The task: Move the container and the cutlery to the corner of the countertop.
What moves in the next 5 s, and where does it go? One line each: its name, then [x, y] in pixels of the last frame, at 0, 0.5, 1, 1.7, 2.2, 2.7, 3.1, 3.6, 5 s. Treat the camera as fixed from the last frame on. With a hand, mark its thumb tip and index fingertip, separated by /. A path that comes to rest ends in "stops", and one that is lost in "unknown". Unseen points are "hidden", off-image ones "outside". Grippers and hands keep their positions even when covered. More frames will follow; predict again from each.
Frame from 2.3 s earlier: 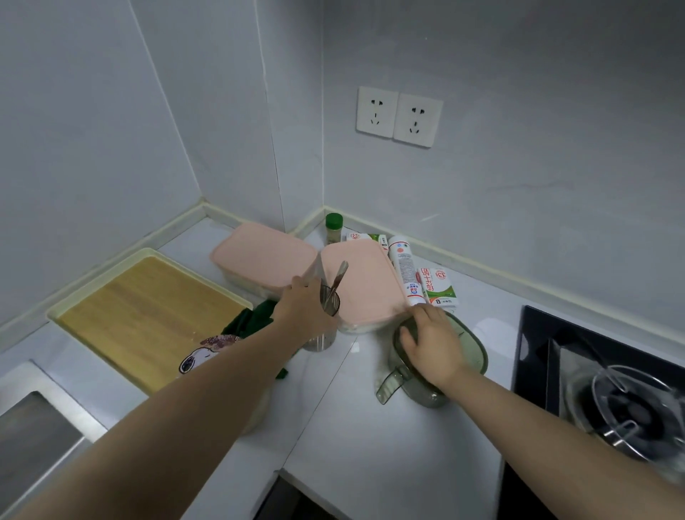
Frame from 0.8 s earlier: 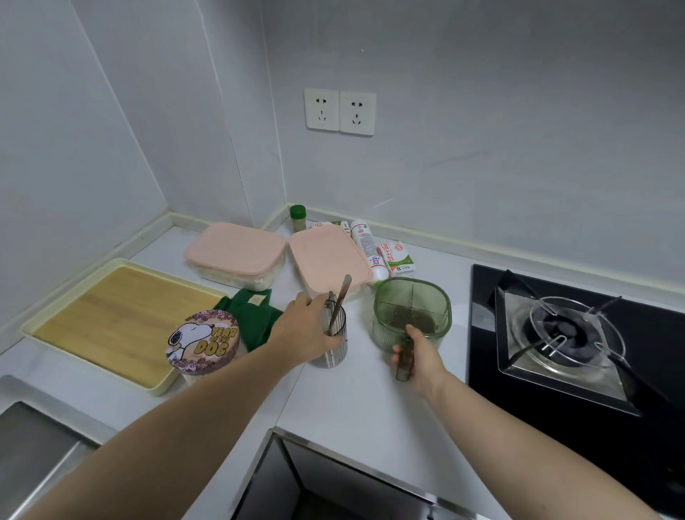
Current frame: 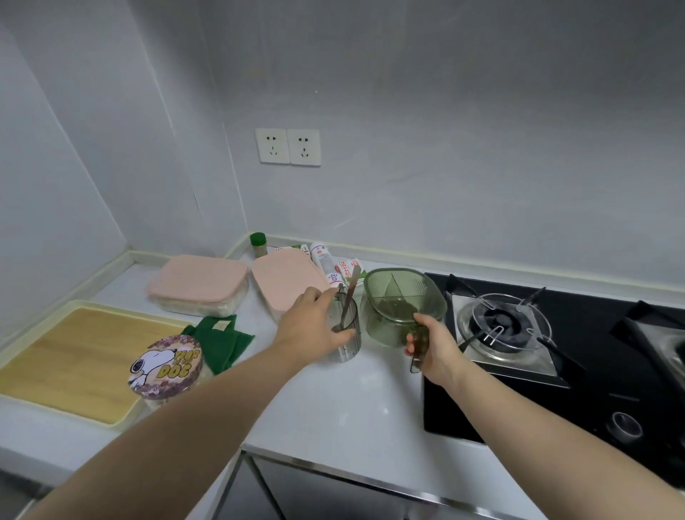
green lidded container with handle: [401, 308] [499, 313] outside outside outside outside outside outside outside
gray ribbed mug with cutlery: [344, 329] [429, 331] [618, 392] outside outside outside outside outside outside
left hand: [353, 326]/[334, 282] [464, 329]/[435, 280] outside/[680, 341] outside outside outside outside outside outside
right hand: [410, 317]/[407, 323] [518, 322]/[508, 327] outside outside outside outside outside outside outside

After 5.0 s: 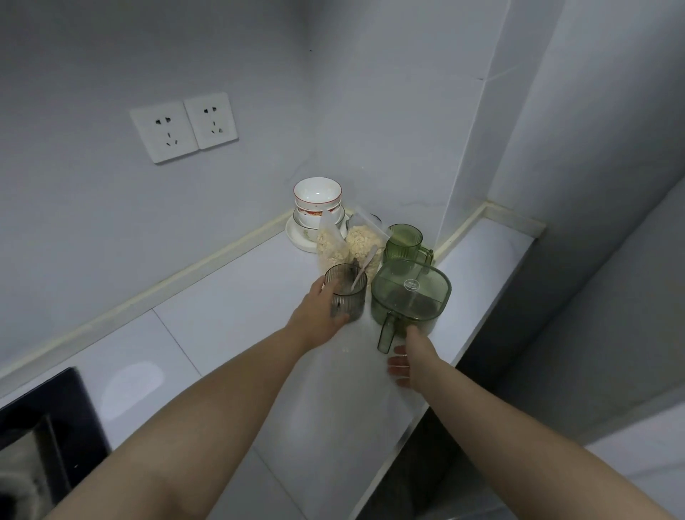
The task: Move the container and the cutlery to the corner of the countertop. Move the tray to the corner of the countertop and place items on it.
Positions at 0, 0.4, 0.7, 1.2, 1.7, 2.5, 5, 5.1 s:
left hand: [350, 311]/[335, 274] [281, 345]/[276, 304] [149, 423]/[148, 371] outside unknown
right hand: [404, 330]/[390, 350] [331, 339]/[322, 356] [223, 389]/[218, 412] outside unknown

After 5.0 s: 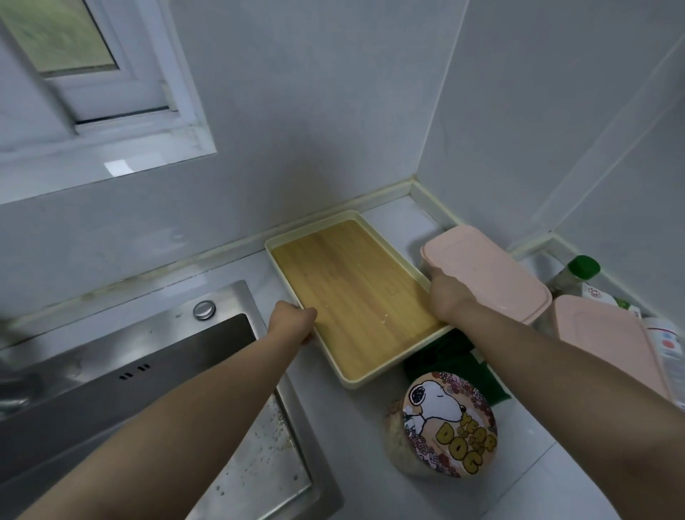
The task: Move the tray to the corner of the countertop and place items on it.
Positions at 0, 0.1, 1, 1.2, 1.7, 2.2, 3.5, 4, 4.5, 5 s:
wood-pattern tray with cream rim: [356, 293] [357, 294] [437, 289] [487, 309] outside outside hidden hidden hidden hidden
left hand: [309, 314]/[306, 320] [308, 311]/[308, 316] [359, 310]/[366, 287] [396, 329]/[414, 290] [594, 459]/[616, 399] outside unknown

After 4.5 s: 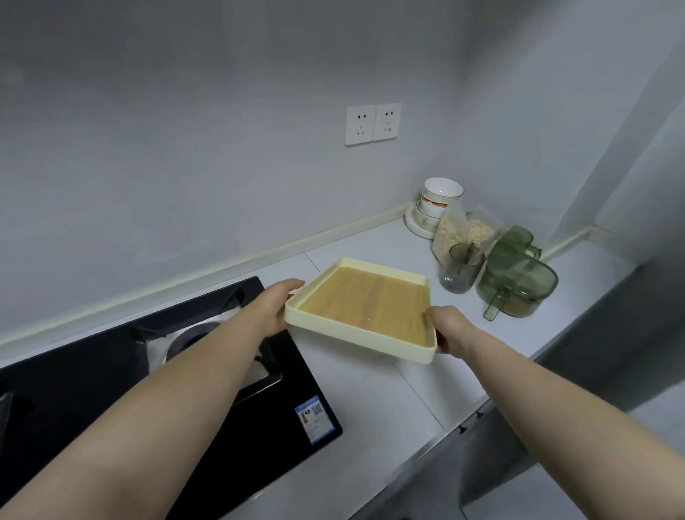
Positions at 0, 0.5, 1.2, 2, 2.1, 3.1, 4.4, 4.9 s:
gray ribbed mug with cutlery: [461, 268] [461, 268] [461, 268] [461, 268] [461, 268] [455, 275] [382, 225] [383, 219]
wood-pattern tray with cream rim: [367, 307] [374, 275] [368, 261] [366, 254] stops
left hand: [304, 286]/[309, 290] [317, 277]/[317, 273] [358, 314]/[355, 288] [355, 297]/[351, 278] [356, 297]/[350, 278] [359, 297]/[350, 279] [364, 259]/[351, 248] [380, 252]/[371, 246]
right hand: [434, 320]/[423, 320] [408, 284]/[403, 289] [395, 283]/[398, 293] [399, 274]/[394, 277] [399, 275]/[395, 278] [468, 270]/[439, 244] [386, 221]/[380, 201] [390, 209]/[386, 196]

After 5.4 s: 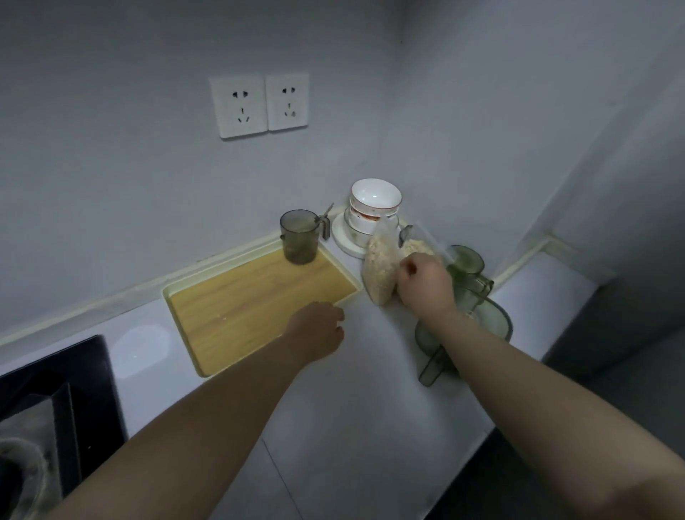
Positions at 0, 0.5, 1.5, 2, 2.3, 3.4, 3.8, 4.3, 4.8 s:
green ribbed mug: [464, 267] [464, 267] [461, 266] [460, 266] [460, 264] [413, 190] [356, 221] [334, 263] [334, 265]
smoky gray glass cup: hidden hidden [440, 234] [430, 244] [432, 242] [373, 179] [301, 217] [278, 253] [263, 271]
left hand: [341, 320]/[344, 309] [393, 331]/[391, 318] [436, 216]/[437, 210] [433, 252]/[421, 235] [433, 253]/[426, 232] [382, 199]/[368, 142] [314, 224]/[290, 178] [289, 255]/[268, 217] [275, 273]/[257, 237]
right hand: [405, 267]/[404, 271] [479, 299]/[484, 291] [477, 286]/[473, 288] [478, 285]/[473, 287] [475, 286]/[471, 287] [445, 218]/[431, 208] [388, 235]/[377, 233] [355, 264]/[352, 263] [350, 271]/[348, 263]

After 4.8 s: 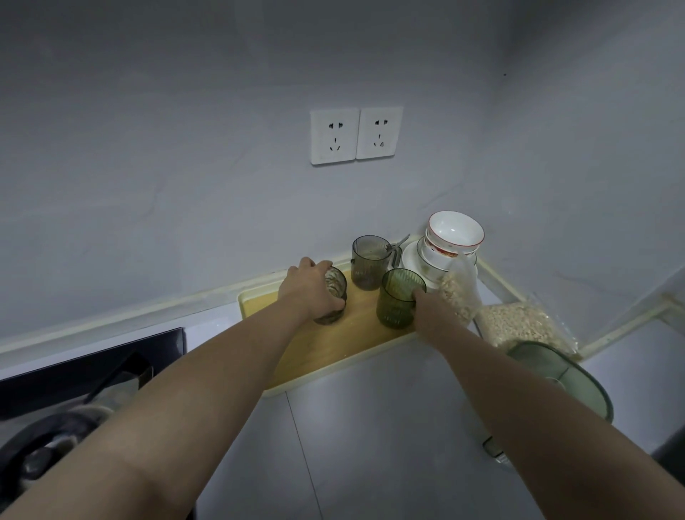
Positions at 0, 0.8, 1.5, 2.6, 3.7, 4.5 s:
green ribbed mug: [400, 298] [391, 285] [385, 277] [398, 271] stops
smoky gray glass cup: [331, 295] [333, 280] [337, 268] [330, 269] stops
small clear bag of oats: [459, 292] [459, 292] [459, 292] [442, 306] [400, 308] [405, 299]
left hand: [342, 298]/[329, 260] [343, 280]/[333, 249] [350, 270]/[339, 242] [395, 306]/[399, 278] [389, 297]/[389, 307] [483, 312]/[491, 299]
right hand: [417, 307]/[415, 298] [384, 289]/[407, 259] [380, 283]/[399, 252] [464, 276]/[464, 284] [425, 271]/[428, 278] [566, 337]/[564, 343]

